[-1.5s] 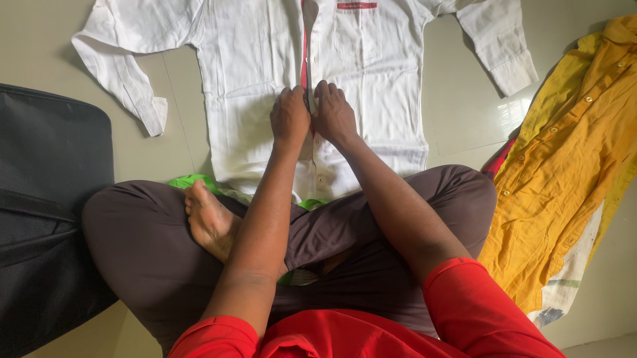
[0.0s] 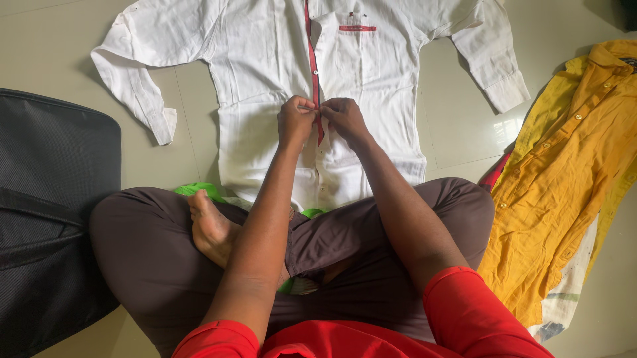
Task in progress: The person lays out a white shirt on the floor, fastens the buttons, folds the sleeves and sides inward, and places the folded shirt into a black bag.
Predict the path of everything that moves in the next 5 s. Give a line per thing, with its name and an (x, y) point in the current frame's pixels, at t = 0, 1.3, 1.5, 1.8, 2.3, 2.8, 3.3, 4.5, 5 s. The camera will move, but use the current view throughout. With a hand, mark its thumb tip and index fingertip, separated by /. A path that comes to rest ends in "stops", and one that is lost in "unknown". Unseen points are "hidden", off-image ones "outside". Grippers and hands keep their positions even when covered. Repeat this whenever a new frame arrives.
white button-up shirt with red trim: (317, 78) (318, 78) (318, 77) (319, 78) (319, 79) (318, 80) (318, 83) (312, 101) (314, 105)
left hand: (316, 111)/(312, 107) (316, 112)/(319, 105) (318, 111)/(319, 106) (318, 110)/(316, 107) (318, 110)/(316, 108) (315, 108)/(315, 108) (317, 106)/(307, 101) (326, 137)/(295, 104) (307, 115)/(301, 109)
right hand: (323, 110)/(320, 112) (328, 110)/(329, 100) (328, 110)/(329, 101) (327, 112)/(329, 103) (326, 111)/(327, 103) (322, 115)/(324, 108) (323, 110)/(324, 108) (339, 134)/(359, 94) (321, 121)/(334, 108)

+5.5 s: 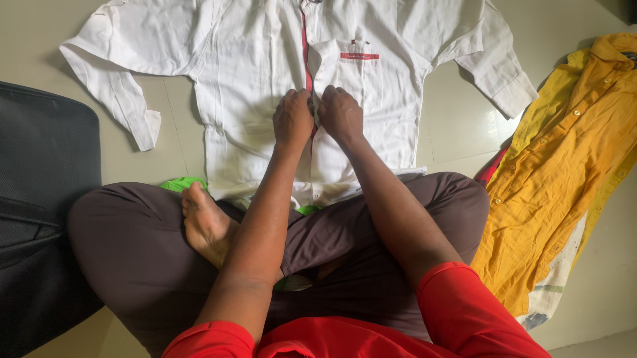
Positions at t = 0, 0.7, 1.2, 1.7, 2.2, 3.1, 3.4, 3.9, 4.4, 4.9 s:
white button-up shirt with red trim: (312, 93) (315, 93) (316, 93) (316, 93) (316, 92) (316, 92) (316, 91) (316, 92) (315, 93) (316, 115)
left hand: (307, 102)/(307, 102) (315, 102)/(314, 99) (315, 99)/(311, 96) (315, 99)/(314, 94) (314, 97)/(314, 93) (313, 95)/(312, 93) (314, 93)/(312, 92) (311, 93)/(311, 91) (310, 100)/(301, 86) (319, 140)/(285, 115)
right hand: (321, 101)/(327, 99) (324, 102)/(319, 95) (327, 99)/(329, 87) (323, 98)/(328, 87) (323, 96)/(329, 85) (323, 94)/(331, 87) (323, 95)/(330, 85) (319, 99)/(322, 94) (319, 101)/(325, 91) (334, 147)/(355, 99)

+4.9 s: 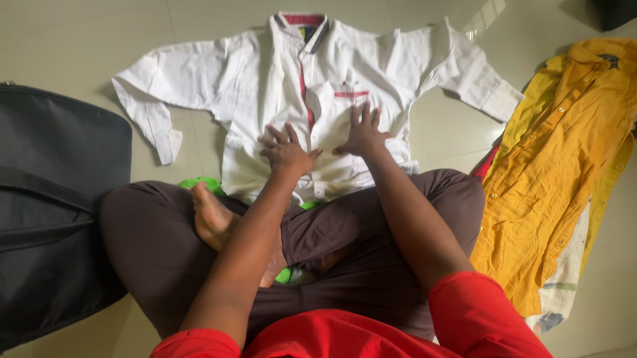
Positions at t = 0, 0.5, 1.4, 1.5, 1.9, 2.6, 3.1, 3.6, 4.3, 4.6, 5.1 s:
white button-up shirt with red trim: (316, 121) (327, 108) (320, 116) (317, 116) (312, 110) stops
left hand: (318, 146)/(286, 122) (318, 51)/(310, 41) (310, 126)/(290, 99) (302, 117)/(292, 101) (298, 109)/(297, 107) (304, 110)/(296, 107) (308, 99)/(304, 99) (307, 97)/(307, 99) stops
right hand: (334, 153)/(354, 106) (322, 171)/(323, 160) (316, 186)/(316, 176) (315, 171)/(319, 166) (306, 116)/(317, 103) (318, 105)/(314, 102) (320, 104)/(314, 100) (314, 102)/(314, 104) (316, 99)/(321, 87) stops

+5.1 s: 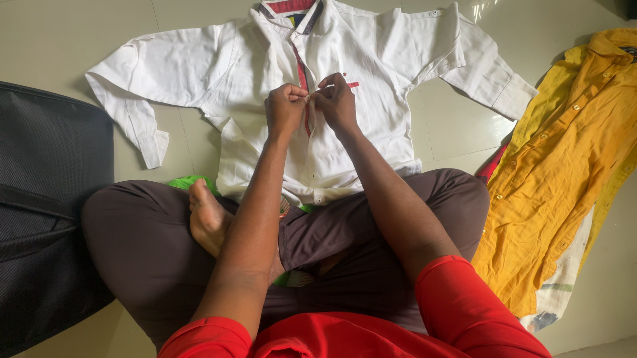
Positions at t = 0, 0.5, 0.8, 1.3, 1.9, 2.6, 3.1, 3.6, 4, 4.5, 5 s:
white button-up shirt with red trim: (311, 105) (311, 105) (310, 104) (310, 105) (311, 111) (314, 129) stops
left hand: (306, 96)/(305, 93) (307, 95)/(304, 95) (306, 95)/(305, 96) (301, 95)/(297, 90) (315, 124)/(283, 96) (301, 92)/(300, 89) (302, 94)/(299, 91) (310, 93)/(307, 91) stops
right hand: (314, 94)/(322, 86) (315, 95)/(320, 86) (311, 98)/(319, 88) (310, 101)/(309, 93) (323, 129)/(346, 80) (319, 99)/(321, 87) (320, 91)/(317, 86) (316, 95)/(312, 91) (317, 86)/(323, 78) stops

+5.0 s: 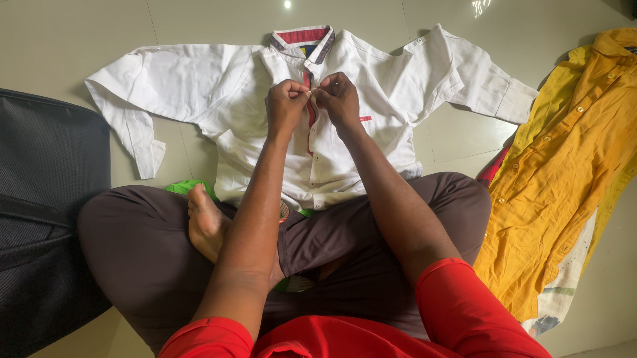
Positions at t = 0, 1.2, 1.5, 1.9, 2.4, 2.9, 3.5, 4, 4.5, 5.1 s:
white button-up shirt with red trim: (314, 129) (312, 128) (311, 124) (296, 103) (276, 85) (303, 84) (310, 89) (235, 183) (285, 47) (307, 42)
left hand: (308, 92)/(307, 90) (303, 92)/(296, 84) (302, 96)/(300, 79) (274, 63)/(251, 40) (233, 29)/(198, 11) (209, 136)/(201, 91) (169, 103)/(142, 84) (116, 94)/(88, 72) (261, 75)/(246, 41) (249, 144)/(252, 117)
right hand: (316, 91)/(325, 86) (311, 96)/(312, 90) (326, 91)/(325, 74) (406, 95)/(410, 86) (336, 134)/(320, 101) (352, 144)/(349, 117) (389, 143)/(386, 129) (328, 267)/(310, 258) (401, 93)/(400, 84) (387, 113)/(394, 104)

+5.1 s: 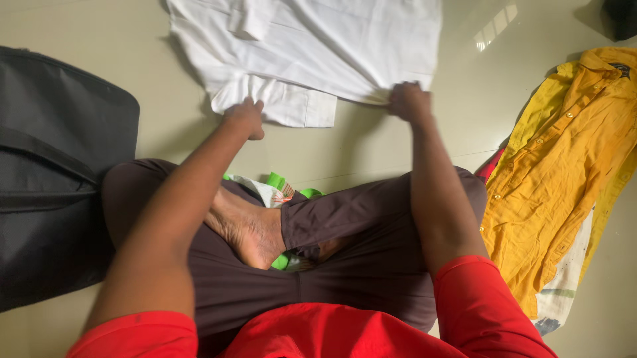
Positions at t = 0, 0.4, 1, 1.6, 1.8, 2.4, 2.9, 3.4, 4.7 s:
white button-up shirt with red trim: (314, 38) (329, 57) (329, 68) (318, 81) (318, 80) (311, 84) (310, 87) (318, 89) (318, 86)
left hand: (254, 135)/(258, 109) (224, 119)/(212, 117) (246, 135)/(237, 138) (222, 142)/(214, 140) (214, 120)/(196, 110) (208, 113)/(192, 109) (201, 109)/(189, 110) (207, 102)/(197, 106) (197, 122)/(203, 114)
right hand: (390, 109)/(397, 101) (377, 116)/(379, 104) (335, 141)/(333, 140) (322, 147)/(328, 137) (279, 131)/(279, 111) (277, 123)/(290, 111) (309, 71)/(309, 75) (402, 102)/(402, 99) (409, 158)/(404, 153)

